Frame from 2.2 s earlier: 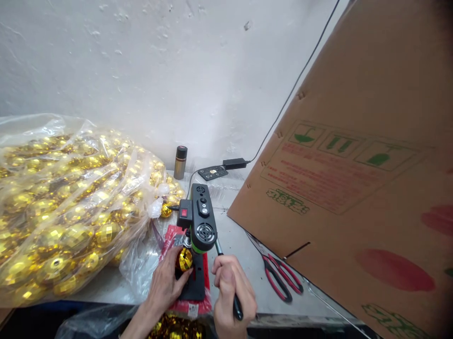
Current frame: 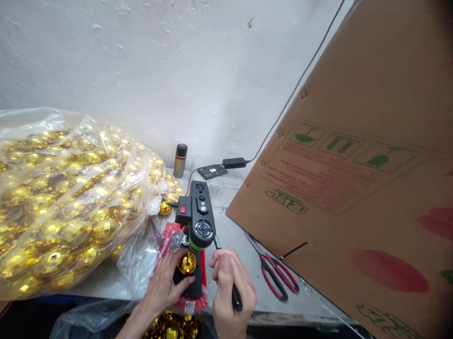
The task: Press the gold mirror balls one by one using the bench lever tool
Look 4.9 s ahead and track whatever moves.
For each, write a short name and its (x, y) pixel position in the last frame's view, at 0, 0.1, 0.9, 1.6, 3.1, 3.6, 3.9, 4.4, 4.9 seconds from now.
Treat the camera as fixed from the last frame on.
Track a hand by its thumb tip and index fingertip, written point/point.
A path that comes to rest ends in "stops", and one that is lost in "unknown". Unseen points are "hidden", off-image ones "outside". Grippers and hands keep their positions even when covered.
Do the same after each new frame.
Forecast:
gold mirror ball: (187, 263) (187, 262) (188, 262) (189, 262) (190, 302) hidden hidden hidden hidden
gold mirror ball: (165, 208) (165, 208) (165, 208) (165, 208) (165, 208) (166, 224) (167, 235) (182, 259) (184, 264)
black-handled press lever: (231, 283) (231, 284) (219, 291) (219, 293) (227, 286) (224, 287) (224, 286) (229, 282) (229, 284)
left hand: (187, 273)/(187, 251) (188, 270)/(186, 250) (186, 273)/(185, 251) (187, 273)/(186, 250) (180, 292)/(179, 263) unknown
right hand: (224, 259)/(212, 279) (224, 259)/(211, 279) (220, 280)/(204, 297) (219, 283)/(203, 294) (222, 260)/(209, 279) (219, 266)/(204, 287) (218, 268)/(206, 286) (222, 259)/(211, 281) (221, 262)/(211, 282)

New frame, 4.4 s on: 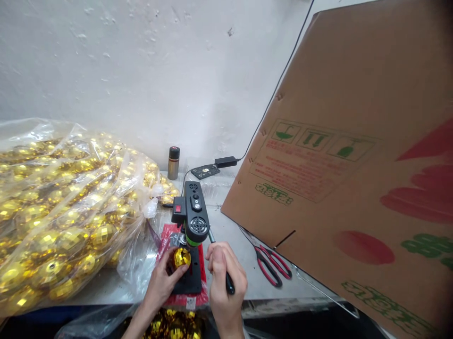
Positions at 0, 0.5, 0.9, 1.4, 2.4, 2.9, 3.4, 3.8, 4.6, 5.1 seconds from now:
gold mirror ball: (181, 258) (183, 262) (186, 259) (186, 258) (186, 259) (185, 260) (185, 290) hidden hidden hidden
gold mirror ball: hidden hidden hidden hidden hidden hidden hidden hidden (166, 264) (179, 260)
black-handled press lever: (224, 271) (224, 272) (223, 274) (218, 283) (216, 285) (206, 283) (222, 272) stops
left hand: (184, 262)/(179, 248) (184, 270)/(184, 251) (190, 267)/(188, 254) (190, 270)/(188, 256) (189, 270)/(188, 254) (190, 267)/(189, 251) (185, 283)/(182, 256) unknown
right hand: (217, 251)/(208, 272) (216, 253)/(208, 273) (217, 258)/(208, 277) (216, 272)/(201, 283) (215, 275)/(201, 284) (208, 279)/(197, 286) (218, 253)/(206, 272) (216, 258)/(204, 280) (217, 254)/(207, 276) (217, 255)/(208, 275)

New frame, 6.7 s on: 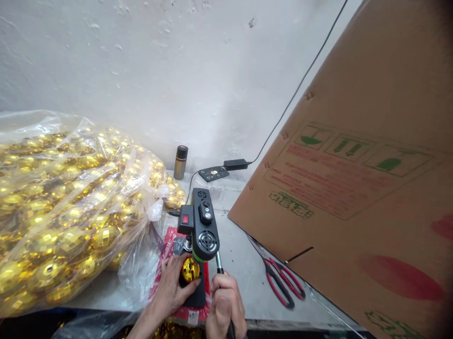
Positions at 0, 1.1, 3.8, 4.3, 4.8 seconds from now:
black-handled press lever: (226, 305) (226, 307) (235, 287) stops
clear plastic bag of gold balls: (74, 212) (74, 212) (74, 212) (28, 219) (24, 205)
left hand: (193, 278)/(192, 260) (194, 278)/(192, 257) (123, 307)/(132, 295) (89, 281)/(73, 269) (100, 230)/(101, 214)

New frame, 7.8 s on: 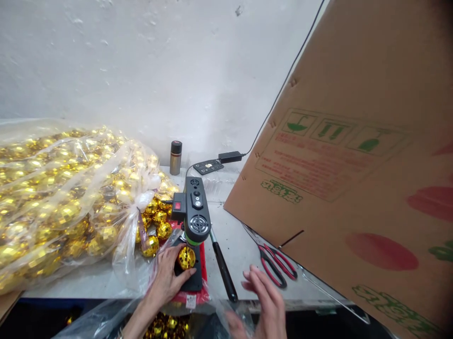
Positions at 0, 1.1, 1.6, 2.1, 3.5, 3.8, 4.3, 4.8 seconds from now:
gold mirror ball: (164, 231) (164, 231) (164, 231) (164, 231) (178, 255) stops
black-handled press lever: (224, 271) (218, 279) (218, 282) (214, 284) (228, 271) (228, 273) stops
left hand: (188, 267)/(185, 247) (194, 270)/(188, 249) (194, 269)/(189, 247) (193, 267)/(189, 246) (179, 255)/(173, 246) (184, 261)/(178, 245) stops
right hand: (227, 305)/(243, 269) (220, 280)/(203, 291) (220, 280)/(203, 290) (220, 275)/(208, 293) (219, 251)/(212, 274) (219, 257)/(209, 276) (220, 258)/(211, 280) (219, 258)/(207, 275)

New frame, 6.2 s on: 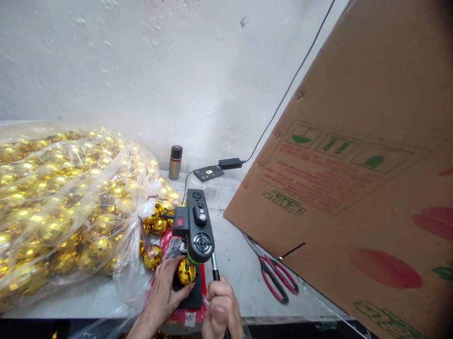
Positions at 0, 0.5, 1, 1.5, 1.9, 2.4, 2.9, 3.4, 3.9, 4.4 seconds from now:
gold mirror ball: (152, 256) (152, 256) (152, 256) (153, 255) (160, 251) (169, 273) (179, 267) (186, 271) stops
black-handled press lever: (222, 307) (220, 307) (235, 296) (227, 306) (228, 307) (235, 299) (233, 304) (231, 303) (223, 307) (222, 307)
left hand: (186, 280)/(184, 259) (187, 280)/(184, 258) (184, 283)/(180, 261) (156, 263)/(156, 254) (164, 249)/(161, 236) (165, 265)/(163, 260) (182, 272)/(176, 253) (188, 281)/(185, 257) stops
right hand: (222, 302)/(204, 312) (219, 305)/(201, 314) (228, 280)/(215, 306) (220, 288)/(209, 313) (222, 290)/(210, 311) (225, 277)/(214, 303) (224, 283)/(214, 306) (222, 289)/(210, 309) (222, 300)/(203, 312) (221, 300)/(202, 312)

